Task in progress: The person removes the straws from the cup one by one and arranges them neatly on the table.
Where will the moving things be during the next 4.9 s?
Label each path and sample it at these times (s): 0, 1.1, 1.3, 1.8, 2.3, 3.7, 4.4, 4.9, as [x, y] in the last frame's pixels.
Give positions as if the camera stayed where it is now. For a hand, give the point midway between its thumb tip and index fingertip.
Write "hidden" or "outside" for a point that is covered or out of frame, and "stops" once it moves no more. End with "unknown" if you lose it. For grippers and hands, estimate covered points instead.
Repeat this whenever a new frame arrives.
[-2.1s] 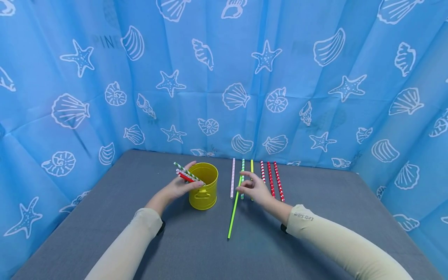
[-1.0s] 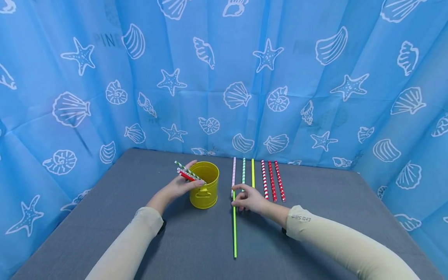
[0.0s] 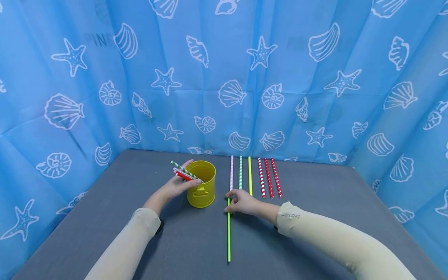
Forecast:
solid red straw: hidden hidden hidden hidden hidden [191, 164] [206, 158] [225, 146]
right hand: [229, 204] [232, 212] [232, 212] [232, 193] [208, 167] [195, 169] [210, 151] [231, 132]

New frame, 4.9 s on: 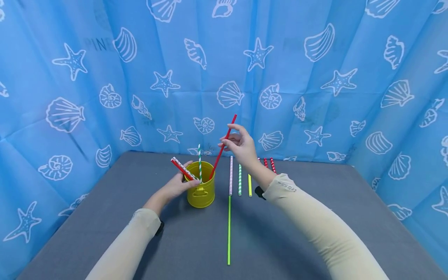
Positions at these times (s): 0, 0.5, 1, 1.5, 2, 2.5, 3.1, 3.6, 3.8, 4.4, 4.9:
solid red straw: [223, 146] [235, 161] [240, 180] [244, 205] [245, 219] [245, 229] stops
right hand: [229, 133] [239, 143] [244, 162] [247, 182] [246, 194] [244, 205] [242, 208] [245, 213] [244, 214] [245, 211] [238, 170]

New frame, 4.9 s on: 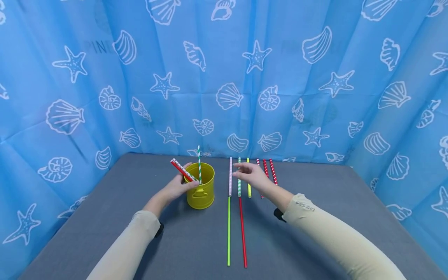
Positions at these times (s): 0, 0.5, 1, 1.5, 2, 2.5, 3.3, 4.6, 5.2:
teal and white striped straw: [199, 164] [199, 164] [199, 164] [199, 165] [198, 165] [206, 155] [232, 148] [254, 208] [255, 232]
right hand: [237, 171] [217, 155] [208, 156] [203, 155] [202, 154] [212, 138] [243, 127] [256, 183] [253, 206]

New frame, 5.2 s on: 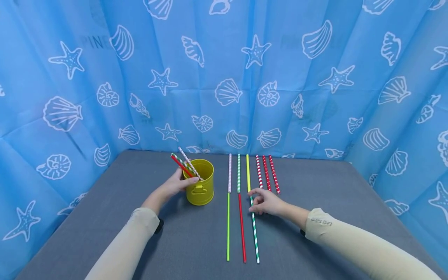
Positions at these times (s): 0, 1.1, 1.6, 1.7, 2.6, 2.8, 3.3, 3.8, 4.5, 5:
white patterned straw: [190, 163] [190, 163] [190, 163] [190, 163] [190, 163] [190, 163] [188, 162] [187, 165] [197, 156] [218, 145]
right hand: [252, 202] [254, 211] [254, 209] [254, 207] [215, 162] [205, 162] [195, 165] [193, 169] [201, 152] [225, 131]

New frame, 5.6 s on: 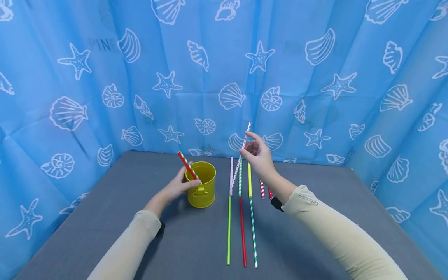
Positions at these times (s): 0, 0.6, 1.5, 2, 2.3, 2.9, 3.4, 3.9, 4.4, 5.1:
white patterned straw: [240, 156] [252, 168] [266, 194] [267, 207] [268, 224] [266, 233] stops
right hand: [247, 141] [259, 152] [270, 176] [271, 188] [268, 202] [265, 215] [266, 215] [266, 215] [267, 215] [262, 198]

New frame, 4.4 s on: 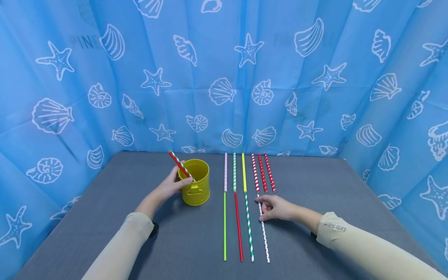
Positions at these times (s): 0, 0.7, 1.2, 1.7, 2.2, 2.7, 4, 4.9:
green and white striped straw: [183, 166] [183, 166] [183, 166] [183, 166] [182, 165] [182, 164] [217, 142] [248, 163]
right hand: [261, 209] [256, 194] [230, 168] [198, 162] [187, 167] [186, 167] [221, 126] [249, 145]

